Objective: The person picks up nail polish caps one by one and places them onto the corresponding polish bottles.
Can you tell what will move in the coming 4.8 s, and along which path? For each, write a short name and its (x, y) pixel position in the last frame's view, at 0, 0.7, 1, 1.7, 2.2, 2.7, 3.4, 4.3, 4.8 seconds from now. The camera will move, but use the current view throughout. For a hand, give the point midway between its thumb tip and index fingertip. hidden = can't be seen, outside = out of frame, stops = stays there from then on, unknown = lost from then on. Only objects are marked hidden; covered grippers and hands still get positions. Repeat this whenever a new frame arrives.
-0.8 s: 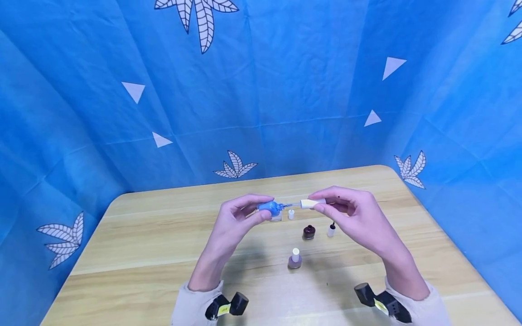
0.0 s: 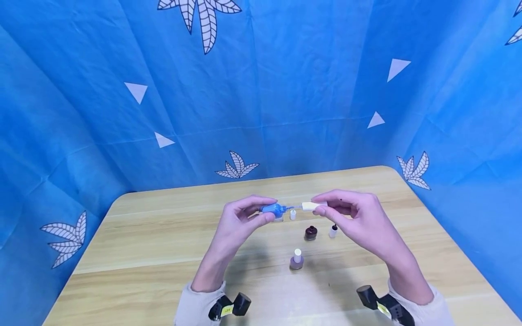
white cap with blue brush: (314, 206) (313, 209) (312, 211) (305, 213) (303, 213) (303, 214) (302, 211) stops
left hand: (271, 209) (272, 213) (273, 213) (280, 216) stops
right hand: (312, 207) (312, 211) (312, 212) (305, 216) stops

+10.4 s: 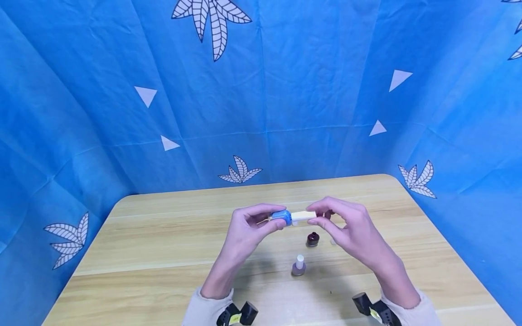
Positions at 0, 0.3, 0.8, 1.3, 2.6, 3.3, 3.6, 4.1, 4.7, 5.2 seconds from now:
blue nail polish bottle: (281, 218) (282, 218) (277, 216) (281, 220) (275, 236) (281, 261) (283, 265) (284, 270) stops
white cap with blue brush: (303, 216) (304, 215) (300, 211) (303, 218) (281, 226) (282, 249) (283, 255) (285, 262) stops
left hand: (281, 216) (282, 216) (277, 214) (281, 218) (272, 237) (279, 261) (279, 269) (279, 274) (276, 273) (278, 244)
right hand: (307, 218) (306, 219) (304, 217) (303, 220) (283, 225) (279, 248) (281, 256) (281, 263) (286, 259) (315, 229)

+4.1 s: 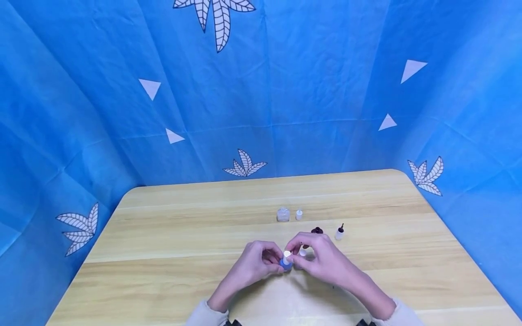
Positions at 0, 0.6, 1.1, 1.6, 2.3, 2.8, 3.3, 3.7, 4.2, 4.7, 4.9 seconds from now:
dark red nail polish bottle: (316, 234) (316, 234) (316, 234) (316, 234) (316, 234) (316, 234) (315, 235) (308, 234) (302, 229) (292, 216) (289, 214)
white cap with dark red brush: (339, 235) (339, 235) (339, 235) (339, 235) (339, 235) (339, 234) (340, 235) (341, 236) (338, 231) (333, 218) (333, 214)
left hand: (281, 268) (278, 267) (281, 239) (299, 231) (310, 235) (313, 237) (310, 237) (305, 237) (298, 229) (290, 216) (287, 214)
right hand: (283, 258) (288, 254) (318, 225) (342, 213) (338, 231) (335, 235) (335, 237) (337, 238) (335, 231) (326, 219) (325, 216)

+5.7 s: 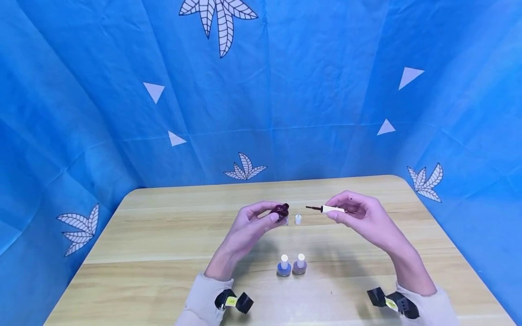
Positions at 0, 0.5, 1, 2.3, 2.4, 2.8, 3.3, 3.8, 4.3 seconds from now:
dark red nail polish bottle: (280, 212) (280, 211) (282, 213) (286, 217) stops
white cap with dark red brush: (333, 210) (332, 204) (330, 203) (316, 212) (316, 212) (313, 214) (310, 217) stops
left hand: (277, 213) (276, 211) (280, 214) (285, 217) stops
right hand: (327, 211) (331, 205) (330, 206) (317, 214) (317, 214) (314, 215) stops

